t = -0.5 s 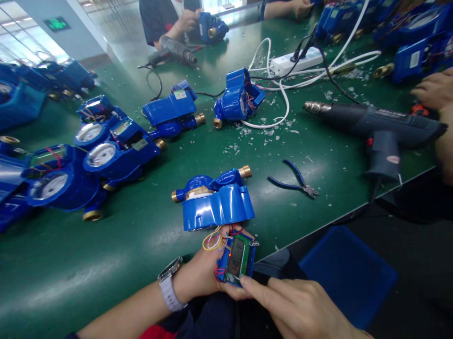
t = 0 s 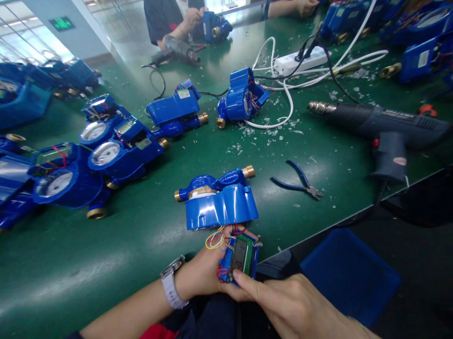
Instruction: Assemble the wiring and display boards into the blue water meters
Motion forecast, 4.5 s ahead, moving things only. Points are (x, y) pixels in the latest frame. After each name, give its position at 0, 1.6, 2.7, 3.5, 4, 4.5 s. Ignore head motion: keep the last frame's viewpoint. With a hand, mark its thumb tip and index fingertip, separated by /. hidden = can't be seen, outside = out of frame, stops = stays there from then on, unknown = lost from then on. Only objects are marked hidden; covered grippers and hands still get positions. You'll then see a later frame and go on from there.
blue LCD display module: (239, 259) (240, 264) (237, 266) (219, 283) (190, 265) (198, 263)
thin screwdriver with dark handle: hidden (255, 284) (248, 280) (244, 270) (231, 263) (220, 258)
left hand: (256, 295)/(250, 234) (250, 329)/(251, 237) (245, 327)/(249, 234) outside/(240, 241) (202, 305)/(179, 238) (210, 277)/(187, 241)
right hand: (268, 300)/(231, 275) (292, 296)/(259, 282) (280, 291)/(252, 277) (251, 272)/(236, 273) unknown

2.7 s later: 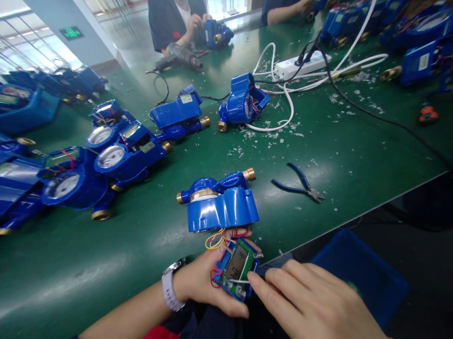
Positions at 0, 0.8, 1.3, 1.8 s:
blue LCD display module: (238, 267) (219, 284) (191, 267) (199, 265)
thin screwdriver with dark handle: (248, 282) (244, 271) (231, 265) (221, 260)
left hand: (245, 329)/(249, 236) outside/(240, 243) (202, 306)/(181, 239) (210, 279)/(188, 243)
right hand: (279, 292)/(252, 279) (251, 273)/(236, 274) unknown

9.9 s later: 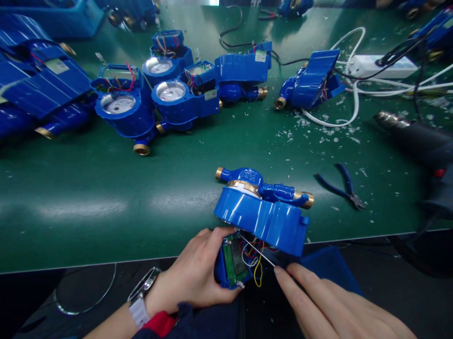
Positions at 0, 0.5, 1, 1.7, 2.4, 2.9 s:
blue LCD display module: (232, 262) (234, 259) (236, 256) (232, 258) (241, 263) (243, 266)
thin screwdriver with dark handle: hidden hidden (262, 251) (271, 248) (290, 255) (292, 253)

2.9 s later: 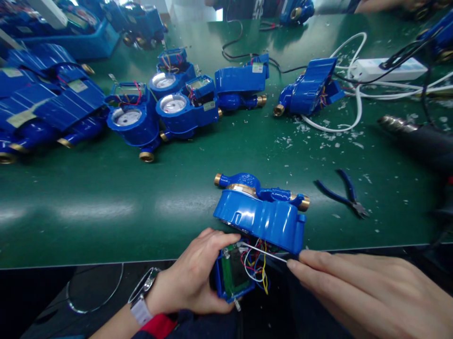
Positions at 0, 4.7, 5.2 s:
blue LCD display module: (234, 271) (226, 263) (236, 254)
blue water meter body: (260, 212) (260, 212) (270, 208)
left hand: (228, 289)/(239, 239) (220, 283)/(228, 236) (229, 269)/(240, 224)

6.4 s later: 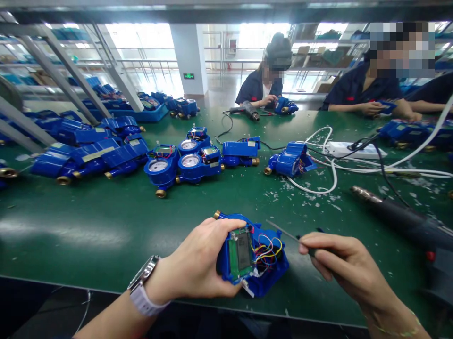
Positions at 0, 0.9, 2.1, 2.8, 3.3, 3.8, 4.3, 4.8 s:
blue LCD display module: (239, 252) (246, 248) (247, 248) (249, 247) (252, 249) (252, 249) (253, 252) (250, 247)
thin screwdriver with dark handle: (297, 240) (308, 207) stops
left hand: (235, 276)/(247, 227) (246, 266)/(249, 221) (249, 263)/(248, 222) (252, 257)/(255, 221) (248, 264)/(253, 223) (247, 261)/(253, 221) (247, 265)/(258, 226) (245, 254)/(256, 220)
right hand: (310, 244)/(297, 243) (256, 257)/(251, 226) (261, 256)/(251, 228) (264, 245)/(253, 222) (261, 238)/(251, 232) (264, 242)/(255, 228) (266, 230)/(255, 230) (260, 238)/(253, 221)

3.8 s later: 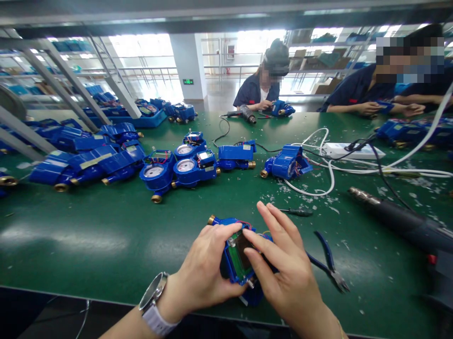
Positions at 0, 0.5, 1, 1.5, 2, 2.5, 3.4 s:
left hand: (238, 267)/(242, 227) (238, 272)/(247, 232) (236, 261)/(246, 226) (237, 268)/(244, 226) (237, 266)/(244, 223) (239, 269)/(244, 224) (241, 271)/(252, 227)
right hand: (253, 248)/(243, 234) (255, 236)/(244, 236) (249, 244)/(242, 226) (248, 238)/(238, 233) (251, 242)/(242, 228) (254, 261)/(244, 227) (260, 233)/(252, 231)

